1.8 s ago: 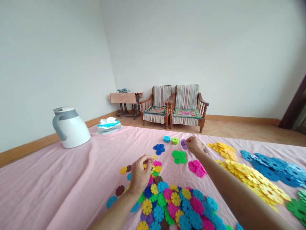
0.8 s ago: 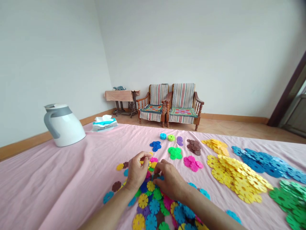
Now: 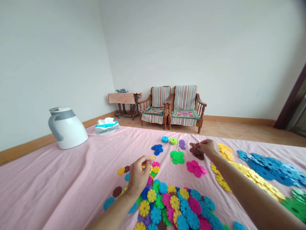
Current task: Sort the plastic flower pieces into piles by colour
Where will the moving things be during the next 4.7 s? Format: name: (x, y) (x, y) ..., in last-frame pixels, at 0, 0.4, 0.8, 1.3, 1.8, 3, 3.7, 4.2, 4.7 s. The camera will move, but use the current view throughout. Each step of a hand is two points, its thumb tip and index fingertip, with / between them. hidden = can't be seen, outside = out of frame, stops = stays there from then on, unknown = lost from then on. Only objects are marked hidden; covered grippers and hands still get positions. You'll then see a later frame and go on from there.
brown flower piece: hidden hidden hidden (180, 193) (184, 190) (201, 149) hidden hidden hidden
right hand: (199, 141)/(201, 140) (193, 150)/(193, 151) (179, 203)/(170, 198) (186, 204)/(182, 198) (186, 193)/(185, 193) (200, 149)/(200, 150) (222, 212)/(218, 211) (210, 216)/(195, 197) (216, 208)/(205, 203)

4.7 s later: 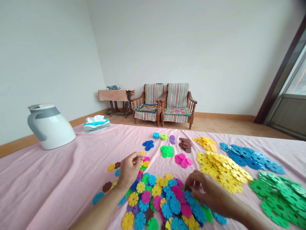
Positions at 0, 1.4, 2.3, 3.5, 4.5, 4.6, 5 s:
pink flower piece: hidden (177, 192) (185, 163) hidden hidden hidden hidden
pink flower piece: hidden hidden (181, 196) (181, 196) (188, 167) hidden hidden

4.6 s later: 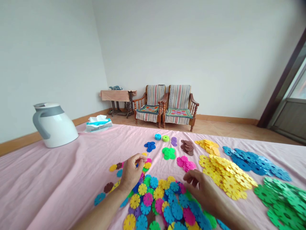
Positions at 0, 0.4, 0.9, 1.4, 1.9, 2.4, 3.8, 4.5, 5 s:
pink flower piece: (182, 188) (184, 188) (192, 167) hidden hidden hidden hidden hidden hidden
pink flower piece: hidden hidden hidden hidden hidden (178, 187) (191, 167) hidden hidden
pink flower piece: hidden hidden hidden hidden hidden hidden (188, 226) (188, 226) (182, 217)
right hand: (188, 184)/(186, 182) (186, 192)/(185, 190) (196, 169)/(194, 167) (184, 180)/(179, 179) (183, 180)/(179, 180) (182, 188)/(178, 186) (192, 168)/(192, 167) (203, 225)/(189, 211) outside/(180, 216)

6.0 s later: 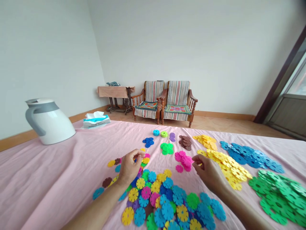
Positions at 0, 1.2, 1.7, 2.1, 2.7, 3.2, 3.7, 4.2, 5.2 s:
large yellow flower piece: hidden (174, 215) (183, 209) (171, 199) (177, 193) (227, 161) (227, 164) hidden hidden
purple flower piece: hidden hidden hidden hidden (165, 206) (165, 206) (165, 206) (165, 206) (176, 141)
heap of mixed-colour flower pieces: (160, 201) (164, 200) (160, 203) (152, 201) stops
left hand: (140, 156)/(145, 157) outside/(182, 210) (151, 174)/(154, 169) (130, 158)/(132, 160) (132, 159)/(133, 161) (133, 159)/(134, 162) stops
right hand: (193, 164)/(191, 164) outside/(184, 224) (184, 211)/(179, 211) (169, 205)/(169, 201) (182, 197)/(179, 204) (231, 161)/(230, 163) (232, 164)/(233, 164) (172, 213)/(162, 209) (177, 137)/(180, 135)

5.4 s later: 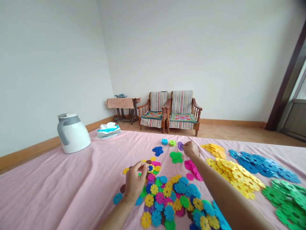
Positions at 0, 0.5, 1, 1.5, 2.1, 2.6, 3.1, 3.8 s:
pink flower piece: hidden hidden (173, 202) (173, 202) (175, 200) (197, 167) hidden hidden
left hand: (148, 164)/(149, 169) (149, 165)/(150, 170) (150, 166)/(151, 170) (156, 171)/(157, 177) (155, 170)/(156, 176) stops
right hand: (184, 145)/(186, 144) (184, 169)/(181, 171) (189, 209)/(180, 206) (176, 210)/(172, 208) (178, 197)/(177, 205) (203, 166)/(199, 164) (196, 178)/(189, 180) (196, 187)/(184, 188)

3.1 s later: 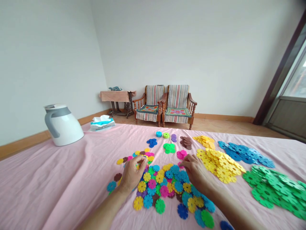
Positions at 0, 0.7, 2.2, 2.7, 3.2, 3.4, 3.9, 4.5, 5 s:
small yellow flower piece: (166, 167) (166, 167) (207, 142) (211, 139) hidden hidden hidden hidden hidden
small yellow flower piece: (170, 166) (170, 166) (170, 166) (170, 166) (170, 166) (170, 166) (174, 162) (208, 141) hidden
right hand: (186, 166)/(179, 168) (185, 174)/(174, 175) (208, 142)/(209, 144) (212, 138)/(213, 138) (186, 165)/(182, 166) (174, 166)/(169, 162) (175, 162)/(174, 160) (209, 138)/(211, 137) (203, 145)/(201, 146)

